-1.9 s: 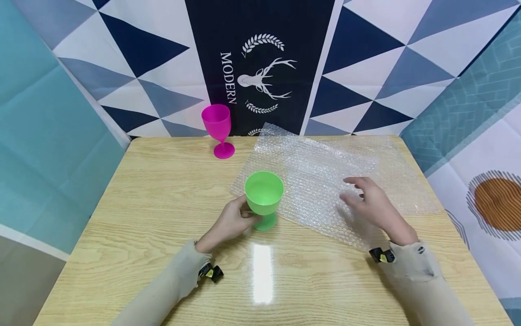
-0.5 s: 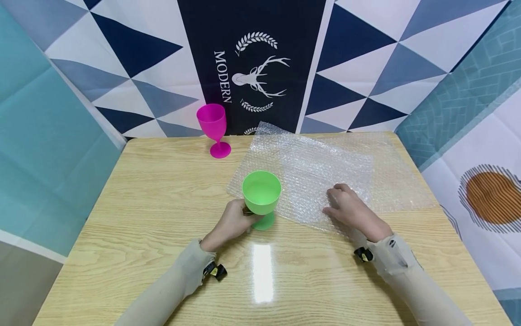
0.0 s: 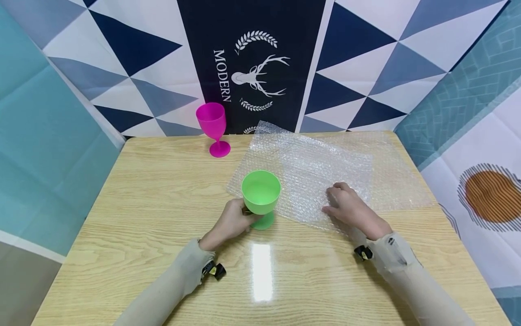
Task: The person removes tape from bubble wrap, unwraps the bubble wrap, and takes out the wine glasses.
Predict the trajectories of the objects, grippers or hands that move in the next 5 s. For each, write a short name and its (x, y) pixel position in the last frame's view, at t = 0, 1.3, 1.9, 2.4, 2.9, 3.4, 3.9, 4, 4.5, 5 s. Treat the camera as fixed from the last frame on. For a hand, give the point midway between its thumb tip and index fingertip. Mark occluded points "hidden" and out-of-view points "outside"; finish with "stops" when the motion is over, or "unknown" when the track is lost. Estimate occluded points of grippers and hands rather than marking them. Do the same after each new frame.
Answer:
green plastic wine glass: (261, 198) (255, 196) (233, 188) (226, 184) (221, 183) (215, 181) (208, 176) (206, 175) (201, 171) (194, 169)
left hand: (271, 211) (265, 209) (245, 201) (239, 198) (235, 197) (231, 194) (224, 189) (223, 188) (218, 186) (212, 183)

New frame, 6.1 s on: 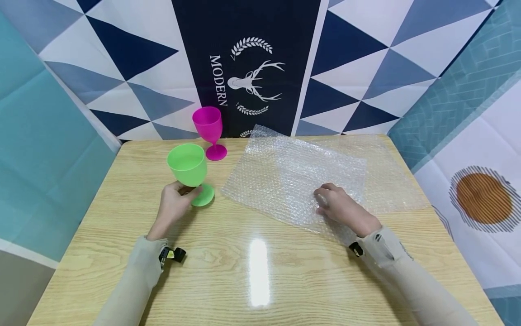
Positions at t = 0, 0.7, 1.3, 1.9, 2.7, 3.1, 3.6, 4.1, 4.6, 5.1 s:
green plastic wine glass: (190, 172) (181, 168) (178, 167) (178, 166) (178, 165) (179, 164) (180, 163) (182, 161) (182, 158) (180, 153)
left hand: (208, 186) (200, 181) (197, 181) (197, 179) (197, 178) (197, 177) (199, 175) (200, 174) (199, 171) (197, 166)

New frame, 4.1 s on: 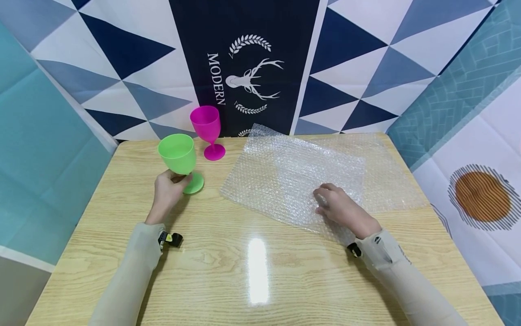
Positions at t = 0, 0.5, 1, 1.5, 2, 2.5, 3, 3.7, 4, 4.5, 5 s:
green plastic wine glass: (180, 161) (179, 158) (178, 152) (172, 151) (169, 147) (168, 146) (170, 144) (168, 138) (170, 138) (174, 139) (174, 138)
left hand: (198, 174) (197, 171) (195, 166) (191, 164) (187, 160) (187, 159) (188, 158) (187, 153) (188, 152) (191, 153) (192, 152)

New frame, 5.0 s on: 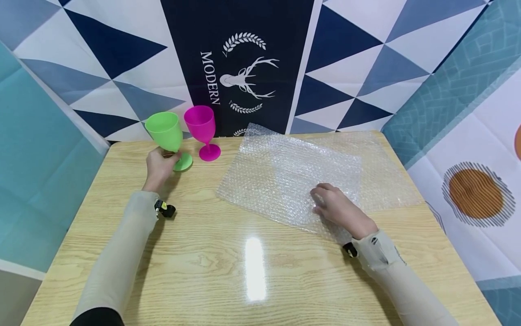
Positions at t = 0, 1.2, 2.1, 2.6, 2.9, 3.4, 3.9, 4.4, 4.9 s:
green plastic wine glass: (168, 139) (170, 137) (172, 135) (173, 133) stops

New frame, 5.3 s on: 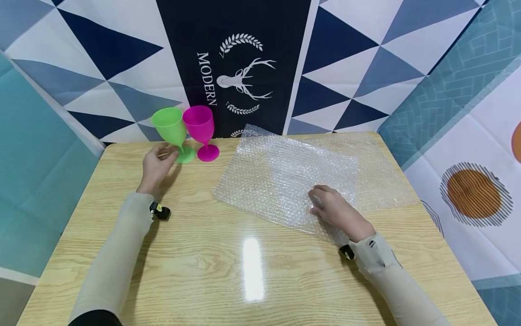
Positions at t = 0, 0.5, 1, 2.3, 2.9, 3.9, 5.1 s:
left hand: (181, 147) (178, 151) (179, 160) (210, 175) (224, 180) (230, 186) (230, 190)
right hand: (319, 201) (319, 202) (319, 201) (319, 201) (319, 202) (319, 201) (333, 200)

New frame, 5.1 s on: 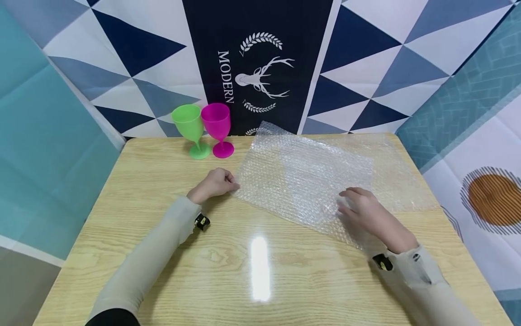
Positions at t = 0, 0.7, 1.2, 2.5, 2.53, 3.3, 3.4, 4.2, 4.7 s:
clear bubble wrap sheet: (306, 180) (307, 181) (306, 181) (306, 180) (305, 180) (307, 178) (308, 177) (316, 177) (327, 176)
left hand: (245, 187) (244, 187) (244, 188) (244, 188) (244, 188) (244, 188) (244, 188) (251, 190) (261, 195)
right hand: (348, 200) (377, 219) (389, 225) (369, 222) (369, 222) (372, 223) (372, 222) (387, 222) (402, 215)

